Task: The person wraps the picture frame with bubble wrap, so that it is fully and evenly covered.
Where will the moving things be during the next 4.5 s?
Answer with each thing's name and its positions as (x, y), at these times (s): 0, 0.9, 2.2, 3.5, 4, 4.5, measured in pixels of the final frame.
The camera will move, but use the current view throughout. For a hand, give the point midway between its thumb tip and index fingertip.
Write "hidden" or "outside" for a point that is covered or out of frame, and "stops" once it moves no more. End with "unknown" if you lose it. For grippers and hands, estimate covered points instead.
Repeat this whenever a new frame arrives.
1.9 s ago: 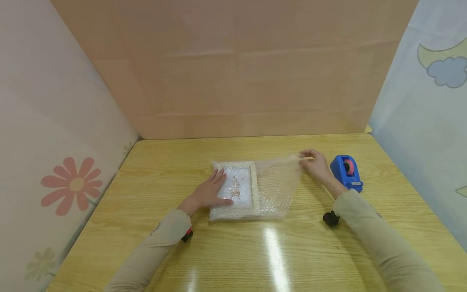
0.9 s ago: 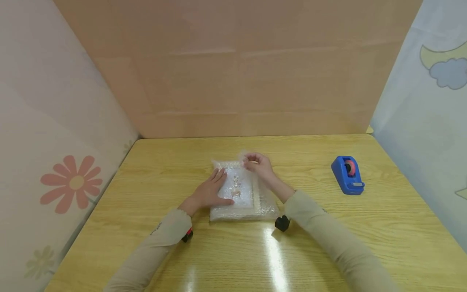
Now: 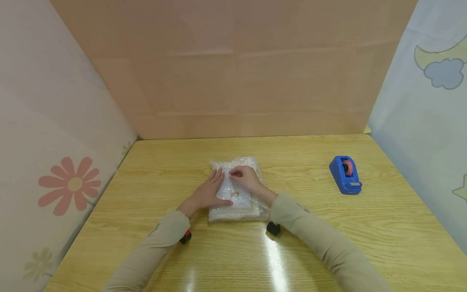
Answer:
right hand: (232, 176) (261, 169) (247, 180) (240, 185) (238, 189) (238, 189)

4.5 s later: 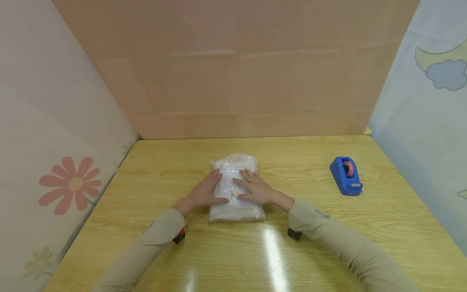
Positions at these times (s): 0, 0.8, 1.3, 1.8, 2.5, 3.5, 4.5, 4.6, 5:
right hand: (238, 189) (240, 184) (272, 172) (333, 168) (365, 181) (362, 185) (365, 180) (365, 180) (370, 191)

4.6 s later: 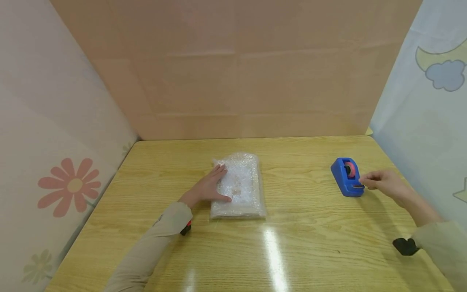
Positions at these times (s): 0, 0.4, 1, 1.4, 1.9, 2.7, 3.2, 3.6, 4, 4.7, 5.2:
strip of clear tape: (357, 179) (361, 185) (361, 202) (360, 204) (361, 204) (359, 194) (356, 192) (357, 189) stops
right hand: (368, 182) (373, 192) (373, 217) (369, 217) (371, 216) (369, 198) (366, 194) stops

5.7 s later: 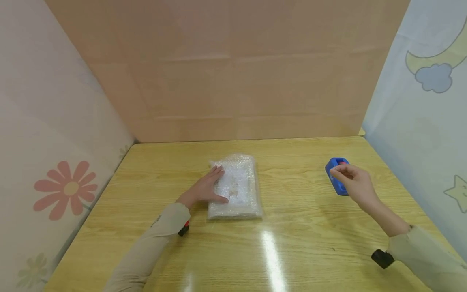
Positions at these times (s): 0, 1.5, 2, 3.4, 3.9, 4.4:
strip of clear tape: (331, 171) (225, 177) (229, 178) (230, 180) (229, 182) hidden
right hand: (337, 175) (229, 176) (234, 179) (237, 177) (232, 182) (230, 186)

